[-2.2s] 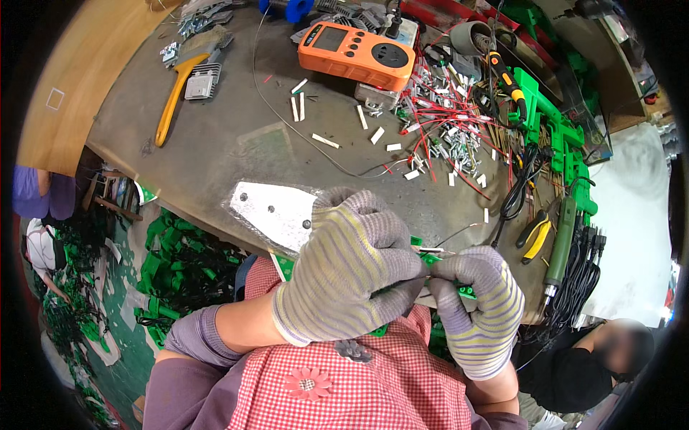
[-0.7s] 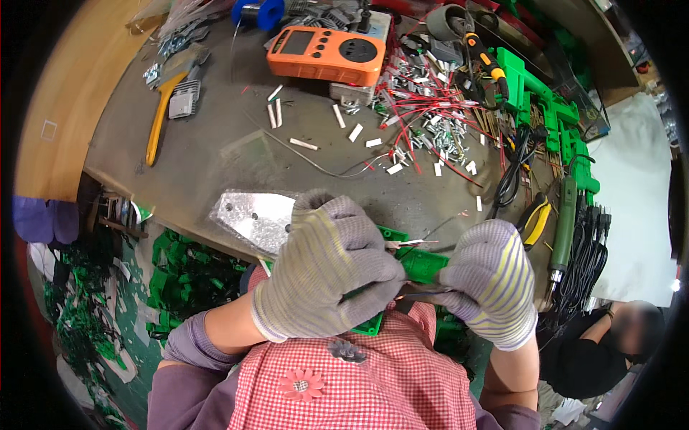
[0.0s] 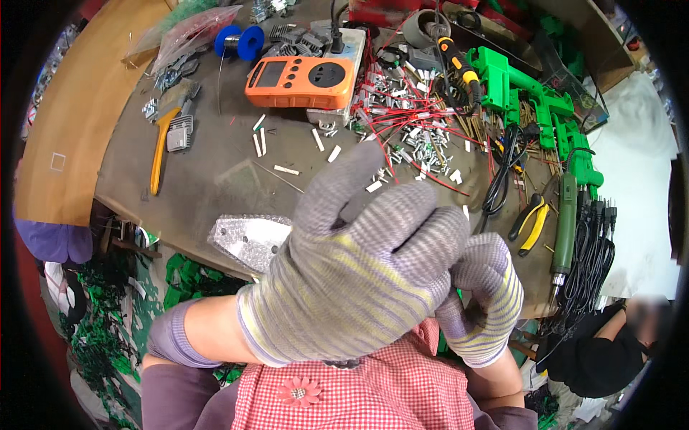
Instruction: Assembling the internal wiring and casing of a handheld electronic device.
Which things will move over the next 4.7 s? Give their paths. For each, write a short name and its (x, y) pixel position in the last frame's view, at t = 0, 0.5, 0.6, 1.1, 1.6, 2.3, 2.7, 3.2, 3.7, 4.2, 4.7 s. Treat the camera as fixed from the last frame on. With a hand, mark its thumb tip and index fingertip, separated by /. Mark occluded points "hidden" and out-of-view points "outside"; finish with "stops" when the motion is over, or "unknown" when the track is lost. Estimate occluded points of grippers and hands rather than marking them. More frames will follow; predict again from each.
green device casing with wrapped heating plate: (269, 245) (337, 316) stops
black and yellow soldering iron: (454, 60) (454, 60) (454, 60) (454, 60) (454, 60) (454, 60) (454, 60) (454, 60) (454, 60) (547, 76) (540, 210)
solder wire strand: (264, 168) (264, 168) (264, 168) (264, 168) (264, 168) (264, 168) (264, 168) (264, 168) (264, 168) (223, 144) (395, 251)
left hand: (419, 276)/(422, 257) (401, 247)/(426, 207) (410, 245)/(425, 205) (403, 260)/(437, 214) (404, 263)/(446, 197) (412, 258)/(453, 196) (411, 261)/(452, 199) (416, 260)/(466, 198) (411, 254)/(436, 193) (339, 200)/(323, 188) (359, 247)/(362, 235)
right hand: (429, 290)/(442, 280) (427, 270)/(445, 272) (424, 268)/(442, 272) (443, 268)/(444, 245) (452, 269)/(449, 258) (453, 274)/(453, 255) (450, 255)/(458, 253) (447, 280)/(449, 265) (483, 82)/(467, 43) (561, 75)/(553, 68) (587, 171)/(558, 174)

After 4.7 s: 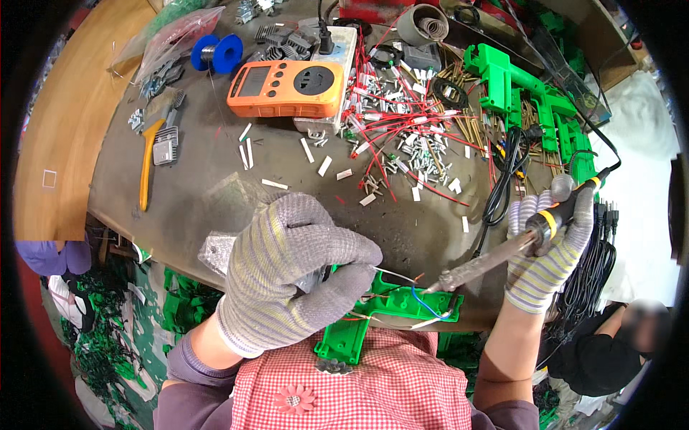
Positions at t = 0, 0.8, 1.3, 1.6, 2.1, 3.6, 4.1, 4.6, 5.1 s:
black and yellow soldering iron: (544, 226) (535, 217) (530, 163) (490, 163) (495, 166) (500, 236) (582, 196) (466, 66) (456, 69)
solder wire strand: (392, 273) (385, 260) (220, 195) (230, 205) (227, 204) (229, 216) (189, 169) (190, 163) (185, 150)
left hand: (354, 272)/(357, 260) (356, 259)/(357, 249) (340, 297)/(338, 284) (350, 292)/(351, 277) (352, 289)/(354, 278) (348, 312)/(352, 302) (287, 211)/(285, 202) (292, 211)/(291, 205) (284, 210)/(285, 198)
right hand: (593, 186)/(563, 187) (581, 189)/(557, 177) (568, 97)/(538, 106) (529, 82)/(498, 107) (537, 90)/(508, 111) (568, 158)/(537, 171) (626, 175)/(601, 165) (466, 92)/(471, 49) (421, 326)/(429, 301)

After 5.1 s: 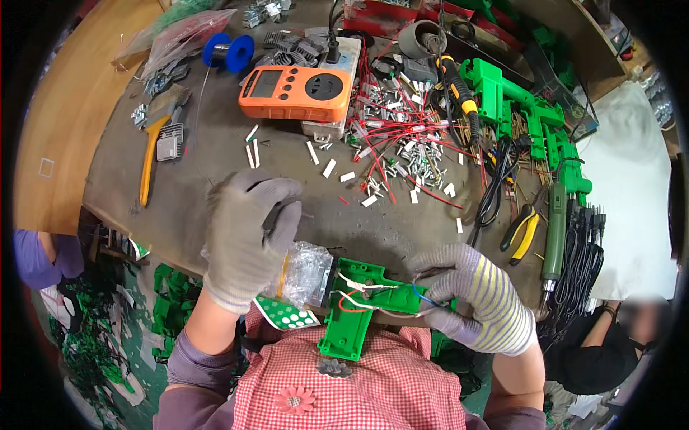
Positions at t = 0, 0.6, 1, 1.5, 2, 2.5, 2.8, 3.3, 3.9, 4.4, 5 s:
green device casing with wrapped heating plate: (340, 285) (356, 275) (353, 277) (355, 275) (361, 270) (292, 267) (295, 268) (297, 269) (294, 269) (297, 268) (343, 268)
solder wire strand: (196, 145) (208, 175) stops
black power cord: (493, 188) (493, 188) (493, 188) (493, 188) (493, 188) (493, 188) (493, 188) (493, 188) (493, 188) (493, 188) (500, 166)
translucent wire end cap: hidden hidden hidden hidden hidden hidden hidden hidden hidden (442, 280) (430, 249)
left hand: (293, 208)/(294, 196) (352, 328)/(373, 318) (352, 318)/(356, 306) (355, 318)/(360, 301) (390, 298)/(399, 289) (400, 299)/(398, 293) (405, 297)/(405, 291) (405, 296)/(402, 289) (399, 298)/(398, 292) (412, 296)/(413, 269) (336, 292)/(333, 230)
right hand: (424, 320)/(431, 295) (414, 316)/(420, 297) (407, 311)/(420, 294) (435, 311)/(449, 292) (420, 303)/(428, 279) (472, 232)/(478, 234) (420, 148)/(414, 141) (461, 215)/(463, 200) (439, 296)/(434, 284) (448, 282)/(455, 273) (492, 206)/(489, 198)

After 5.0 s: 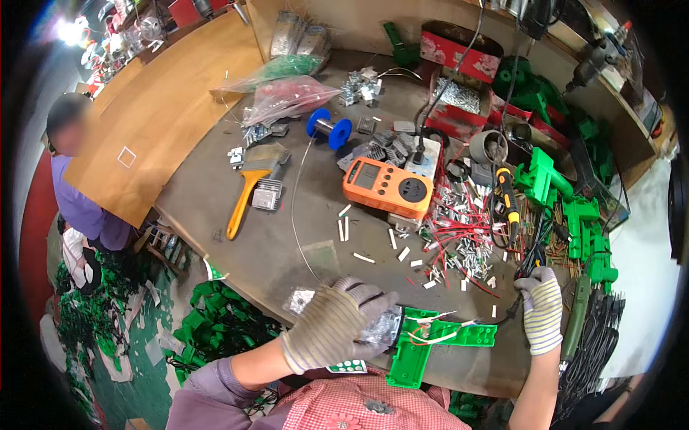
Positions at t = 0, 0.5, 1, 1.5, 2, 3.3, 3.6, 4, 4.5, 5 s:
gray slotted vent insert: hidden hidden (283, 117) (381, 422) (387, 370) hidden (390, 365) stops
green sticker sheet: (347, 365) (347, 365) (347, 365) (347, 365) (347, 365) (347, 365) (347, 365) (340, 352) (338, 350) (338, 360)
black power cord: (533, 258) (526, 240) stops
left hand: (382, 347)/(392, 298) (280, 153)/(283, 147) (288, 130)/(295, 104) outside/(398, 400) (374, 384)/(388, 350) (436, 419)/(475, 364) (283, 340)/(284, 321) (339, 378)/(343, 365) (335, 381)/(340, 367) (359, 352)/(372, 305)
right hand: (523, 292)/(521, 285) (479, 367)/(480, 360) (466, 362)/(466, 355) (398, 415)/(396, 395) (411, 387)/(428, 368) (396, 391)/(403, 382) (415, 389)/(420, 377) (351, 383)/(353, 374) (345, 382)/(352, 377) (444, 360)/(449, 361)

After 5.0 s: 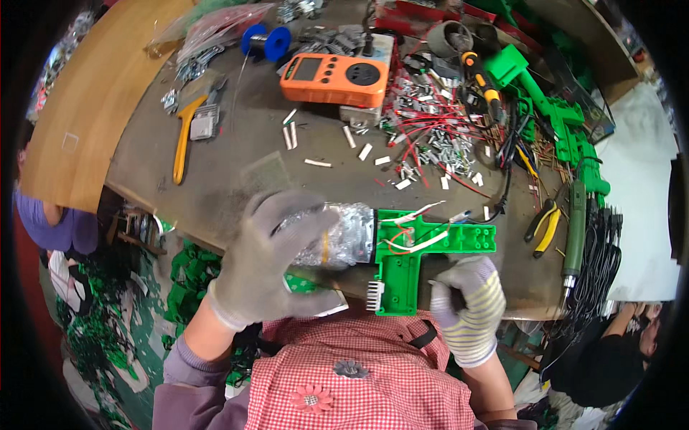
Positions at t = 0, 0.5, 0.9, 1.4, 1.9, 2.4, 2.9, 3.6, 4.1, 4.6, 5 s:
green device casing with wrapped heating plate: (375, 236) (368, 242) (371, 247) (371, 247) (371, 247) (371, 247) (357, 246) (343, 249) (342, 247) (351, 249) (362, 242)
metal thermostat with probe: hidden hidden hidden (309, 0) (468, 290) (385, 301) (483, 277) (453, 263) (443, 262) hidden hidden
left hand: (333, 287)/(335, 223) (345, 275)/(348, 207) (300, 39)/(299, 18) (308, 9)/outside (435, 328)/(463, 280) (362, 288)/(408, 272) (369, 336)/(379, 288) (361, 332)/(375, 296) (357, 332)/(363, 301) (358, 338)/(369, 303) (367, 328)/(390, 291)
right hand: (438, 284)/(444, 284) (442, 315)/(430, 304) (450, 285)/(446, 271) (443, 287)/(439, 271) (548, 223)/(511, 184) (444, 323)/(444, 286) (498, 305)/(498, 288) (469, 296)/(463, 280) (451, 293)/(442, 268) (399, 300)/(388, 262) (406, 276)/(391, 254)

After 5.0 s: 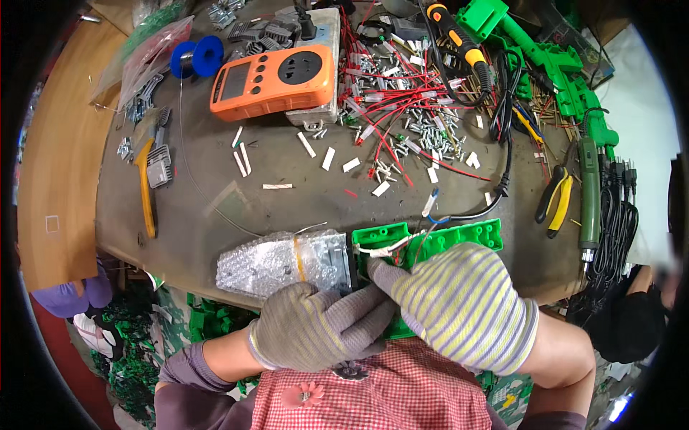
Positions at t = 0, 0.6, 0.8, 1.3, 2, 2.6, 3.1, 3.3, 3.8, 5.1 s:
green device casing with wrapped heating plate: (351, 256) (350, 244) (353, 239) (350, 242) (360, 245) (352, 261) (359, 254) (359, 252) stops
black and yellow soldering iron: (452, 32) (452, 32) (452, 32) (452, 32) (452, 32) (452, 32) (452, 32) (452, 32) (452, 32) (514, 207)
solder wire strand: (196, 183) hidden hidden hidden hidden hidden hidden hidden hidden (223, 209)
metal thermostat with probe: hidden hidden (448, 380) (420, 363) (406, 366) (401, 316) (395, 303) (396, 303) (392, 312) (392, 312)
left hand: (373, 344)/(389, 308) (372, 331)/(378, 294) (373, 323)/(389, 290) (377, 329)/(383, 323) (387, 327)/(371, 314) (353, 339)/(368, 326) (344, 286)/(356, 210) (345, 285)/(356, 214) (291, 239)/(281, 198) (360, 285)/(367, 275)
right hand: (403, 293)/(384, 268) (395, 280)/(383, 261) (399, 301)/(396, 286) (404, 300)/(378, 267) (399, 358)/(407, 334) (397, 332)/(414, 309) (397, 324)/(396, 313) (392, 329)/(393, 316) (530, 92)/(531, 37) (547, 169)/(528, 154)

